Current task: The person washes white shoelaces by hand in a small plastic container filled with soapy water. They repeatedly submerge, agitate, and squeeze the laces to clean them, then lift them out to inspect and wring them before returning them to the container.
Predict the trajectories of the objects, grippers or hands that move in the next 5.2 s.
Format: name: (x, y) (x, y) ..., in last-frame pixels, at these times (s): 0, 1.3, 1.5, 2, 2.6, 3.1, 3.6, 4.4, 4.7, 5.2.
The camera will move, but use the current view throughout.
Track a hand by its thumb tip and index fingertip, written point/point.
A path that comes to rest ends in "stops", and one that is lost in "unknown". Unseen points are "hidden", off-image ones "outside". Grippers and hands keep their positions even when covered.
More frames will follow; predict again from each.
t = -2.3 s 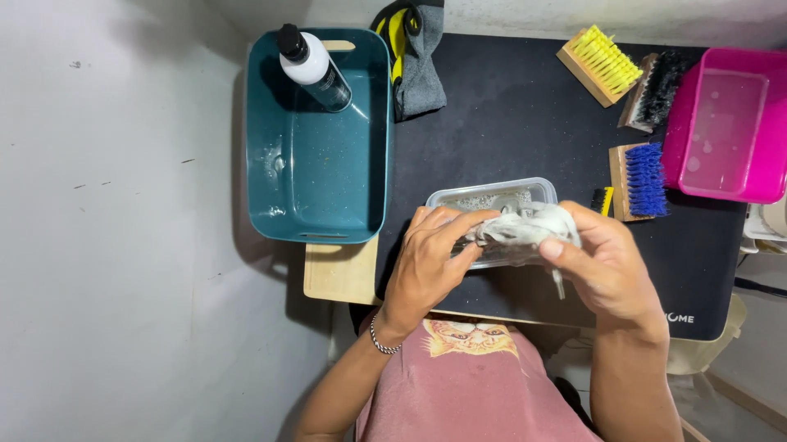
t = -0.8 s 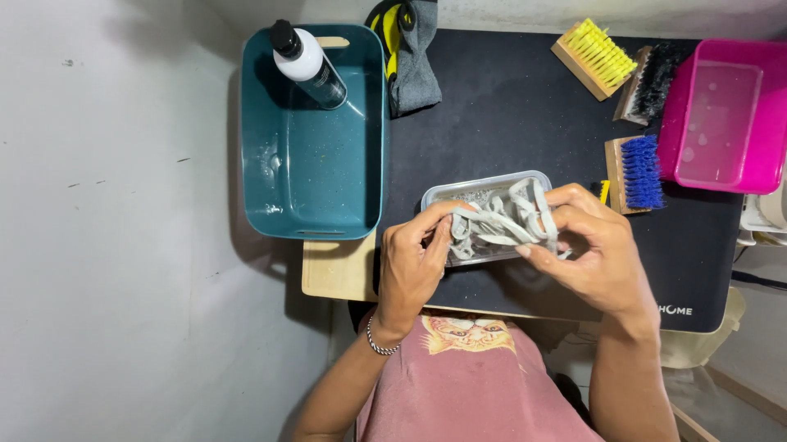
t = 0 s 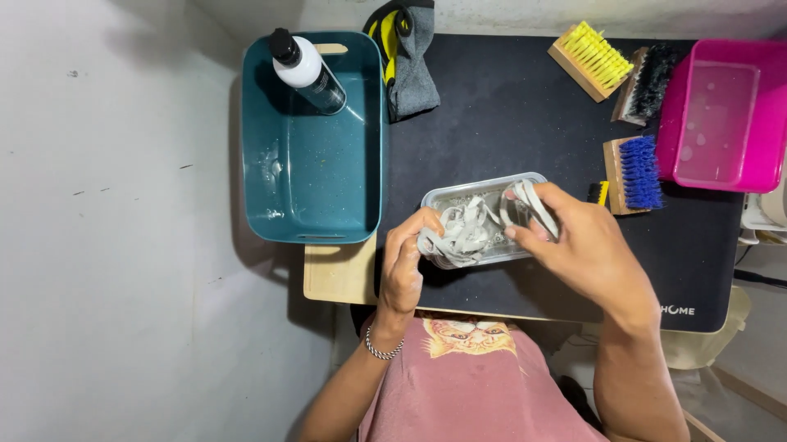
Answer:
white shoelace: (526, 209) (591, 191) (632, 203) (570, 213) (514, 225) (511, 226) (514, 203) (514, 207) (521, 211) (497, 224)
white shoelace: (455, 236) (457, 241) (474, 223) (449, 204) stops
left hand: (417, 231)/(435, 245) (435, 234)/(437, 254) (470, 240)/(466, 241) (492, 268)/(494, 179) (468, 197)/(470, 239) (496, 183)/(502, 229) (488, 177)/(504, 198) (468, 178)/(490, 182) (494, 192)/(495, 226) (477, 173)/(480, 221)
right hand: (520, 230)/(515, 207) (598, 203)/(601, 201) (662, 205)/(658, 206) (586, 226)/(582, 225) (570, 189)/(534, 231) (527, 179)/(516, 239) (534, 176)/(537, 205) (520, 200)/(518, 200) (548, 202)/(547, 205) (524, 199)/(504, 227)

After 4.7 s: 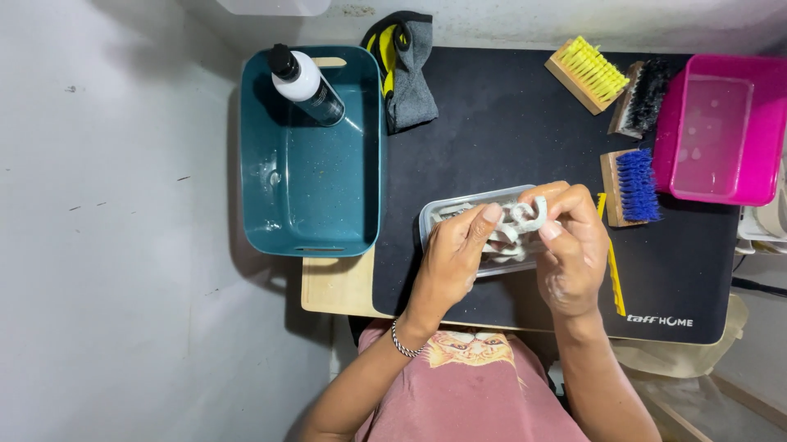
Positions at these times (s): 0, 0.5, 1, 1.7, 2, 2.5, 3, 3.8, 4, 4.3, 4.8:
white shoelace: (516, 226) (493, 239) (498, 224) (526, 228) (502, 220) (491, 228) (503, 246) (501, 248) (490, 249) (490, 249) (490, 238)
left hand: (490, 207)/(491, 240) (473, 188)/(476, 235) (489, 204)/(494, 247) (495, 216)/(499, 232) (503, 233)/(516, 217) (497, 214)/(491, 215) (486, 217)/(493, 236) (487, 227)/(495, 219) (491, 227)/(498, 219) (480, 221)/(491, 215) (484, 206)/(490, 206)
right hand: (543, 219)/(542, 221) (519, 214)/(500, 241) (521, 190)/(506, 241) (583, 167)/(557, 191) (533, 189)/(512, 197) (531, 202)/(521, 245) (511, 203)/(512, 258) (508, 196)/(507, 244) (499, 216)/(502, 261) (497, 206)/(498, 253) (505, 194)/(504, 244)

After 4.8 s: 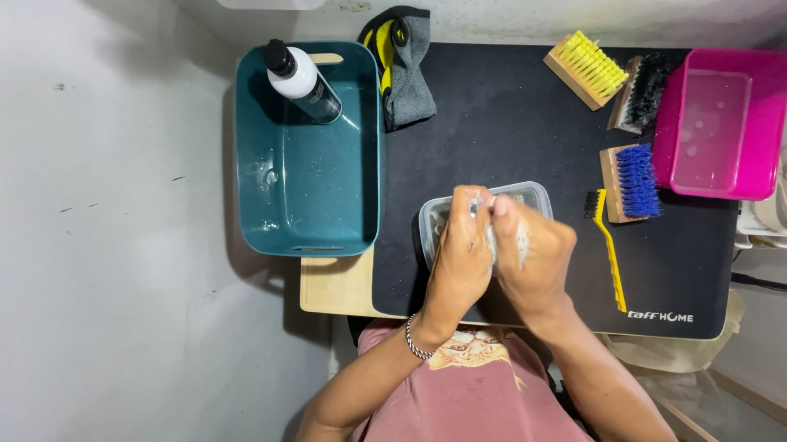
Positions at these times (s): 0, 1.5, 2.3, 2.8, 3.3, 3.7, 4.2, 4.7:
white shoelace: (491, 239) (504, 215) (495, 234) (473, 261) (473, 248) (494, 253) (523, 228) (502, 241)
left hand: (484, 207)/(490, 206) (481, 207)/(493, 212) (478, 201)/(486, 229) (459, 201)/(472, 226) (468, 207)/(475, 198) (491, 216)/(495, 203) (495, 225)/(509, 219) (493, 211)/(495, 237)
right hand: (506, 194)/(505, 245) (517, 202)/(509, 203) (473, 248)/(499, 292) (485, 211)/(493, 265) (483, 217)/(492, 276) (503, 196)/(502, 253) (573, 169)/(544, 213) (518, 219)/(520, 244)

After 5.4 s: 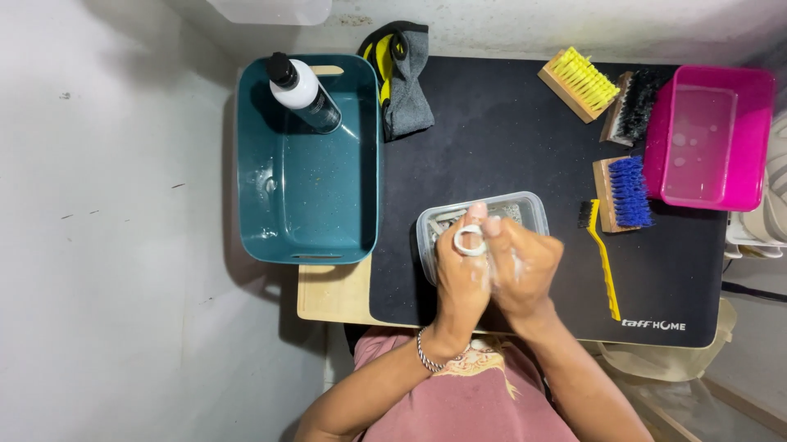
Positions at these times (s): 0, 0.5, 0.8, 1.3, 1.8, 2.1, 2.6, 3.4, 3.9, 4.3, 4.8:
white shoelace: (471, 242) (472, 223) (474, 236) (488, 247) (487, 241) (489, 248) (476, 250) (462, 243) (470, 246) (462, 254) (458, 251)
left hand: (473, 215)/(482, 246) (484, 218)/(488, 237) (495, 226)/(496, 241) (493, 238)/(502, 242) (488, 237)/(505, 241) (483, 243)/(498, 245) (483, 237)/(499, 229) (479, 229)/(492, 246) (485, 231)/(494, 228) (485, 234)/(490, 244) (474, 234)/(486, 234)
right hand: (488, 222)/(498, 265) (489, 213)/(492, 267) (521, 185)/(515, 240) (511, 200)/(506, 254) (506, 193)/(504, 248) (513, 193)/(508, 249) (493, 210)/(496, 262) (485, 210)/(492, 264) (493, 195)/(496, 250) (480, 207)/(490, 262) (476, 213)/(487, 266)

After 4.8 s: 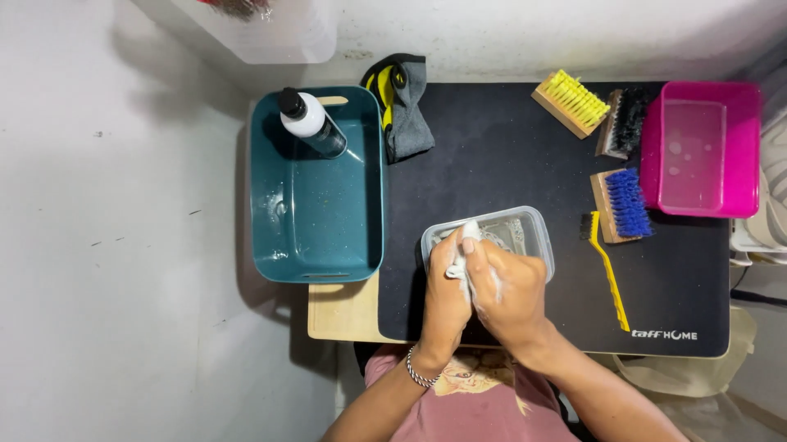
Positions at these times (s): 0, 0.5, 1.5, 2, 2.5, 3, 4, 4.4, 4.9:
white shoelace: (459, 264) (469, 266) (461, 257) (469, 248) (474, 246) (496, 230) (488, 262) (496, 266) (476, 268)
left hand: (474, 248)/(486, 247) (489, 243)/(500, 245) (477, 243)/(484, 234) (461, 221)/(470, 241) (466, 228)/(460, 225) (464, 242)/(482, 224) (464, 226)/(472, 246) (475, 233)/(484, 270) (476, 240)/(473, 271)
right hand: (474, 226)/(487, 277) (487, 215)/(495, 267) (481, 228)/(493, 279) (507, 227)/(509, 243) (474, 267)/(485, 241) (503, 251)/(525, 208) (498, 248)/(499, 247) (510, 243)/(508, 268) (487, 235)/(499, 281)

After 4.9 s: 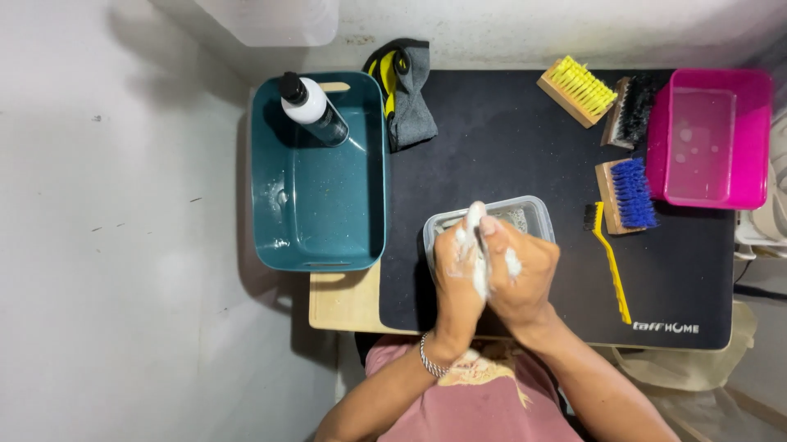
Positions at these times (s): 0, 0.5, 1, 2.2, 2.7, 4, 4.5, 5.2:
white shoelace: (480, 255) (484, 252) (497, 240) (495, 234) (486, 236) (494, 239) (514, 235) (490, 234)
left hand: (480, 227)/(477, 258) (494, 220)/(480, 254) (493, 237)/(495, 260) (469, 216)/(482, 216) (460, 221)/(470, 221) (470, 207)/(474, 220) (470, 237)/(486, 222) (460, 241)/(474, 232)
right hand: (492, 221)/(503, 268) (500, 211)/(507, 253) (503, 197)/(516, 242) (522, 212)/(515, 202) (501, 232)/(501, 222) (498, 228)/(495, 203) (553, 215)/(527, 228) (514, 238)/(524, 209)

